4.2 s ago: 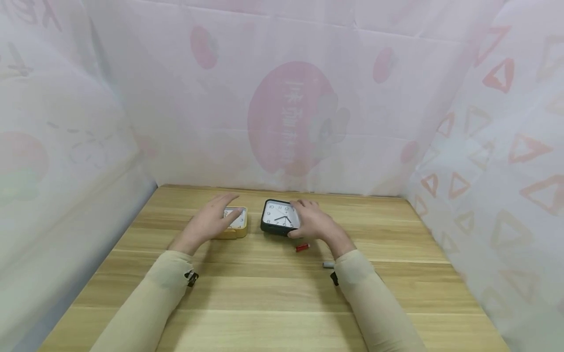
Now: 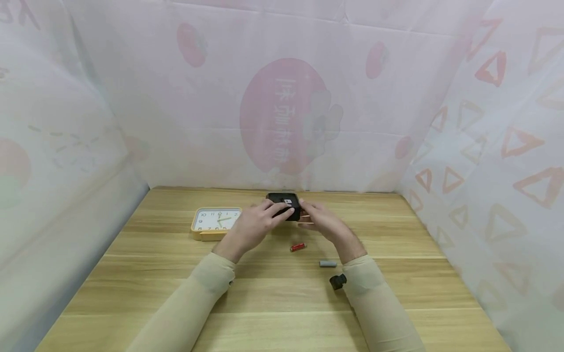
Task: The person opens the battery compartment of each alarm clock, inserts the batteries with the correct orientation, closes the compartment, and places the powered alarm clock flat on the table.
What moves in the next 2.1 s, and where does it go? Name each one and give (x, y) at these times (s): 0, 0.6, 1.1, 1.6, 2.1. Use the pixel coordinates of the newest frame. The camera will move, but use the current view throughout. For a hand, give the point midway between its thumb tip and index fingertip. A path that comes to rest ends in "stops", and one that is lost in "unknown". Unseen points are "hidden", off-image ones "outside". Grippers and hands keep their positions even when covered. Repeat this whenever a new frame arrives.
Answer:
black alarm clock: (283, 206) (284, 209) (287, 207) (290, 211) (287, 219)

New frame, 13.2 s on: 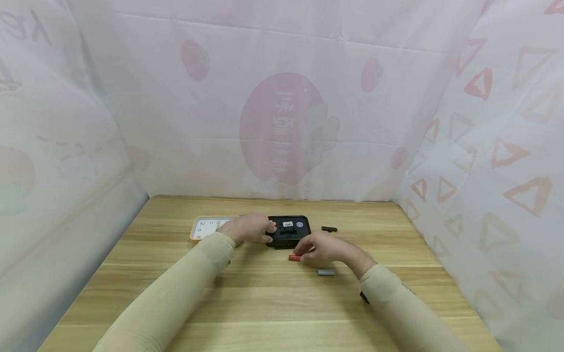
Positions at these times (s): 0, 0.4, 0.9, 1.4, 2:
red battery: (296, 258) (296, 261) (295, 257) (296, 241) (294, 229)
right hand: (290, 257) (291, 261) (290, 257) (290, 242) (289, 230)

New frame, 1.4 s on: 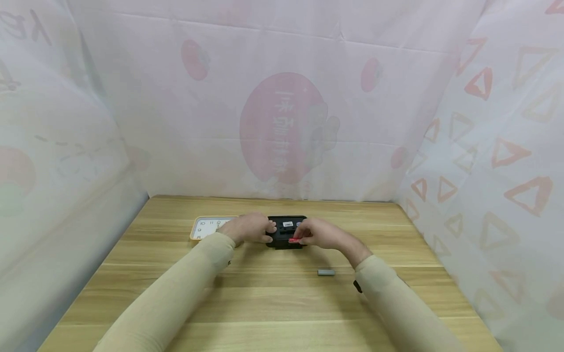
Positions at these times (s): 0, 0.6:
red battery: (296, 241) (294, 229)
right hand: (290, 241) (289, 230)

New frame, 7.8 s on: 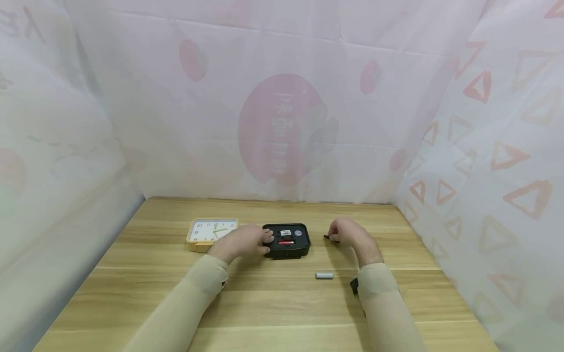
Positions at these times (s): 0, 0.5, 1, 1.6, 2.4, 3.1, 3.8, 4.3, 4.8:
black battery cover: (329, 238) (328, 237) (318, 231) (303, 233) (287, 239) stops
right hand: (322, 238) (320, 236) (309, 231) (296, 232) (278, 240) stops

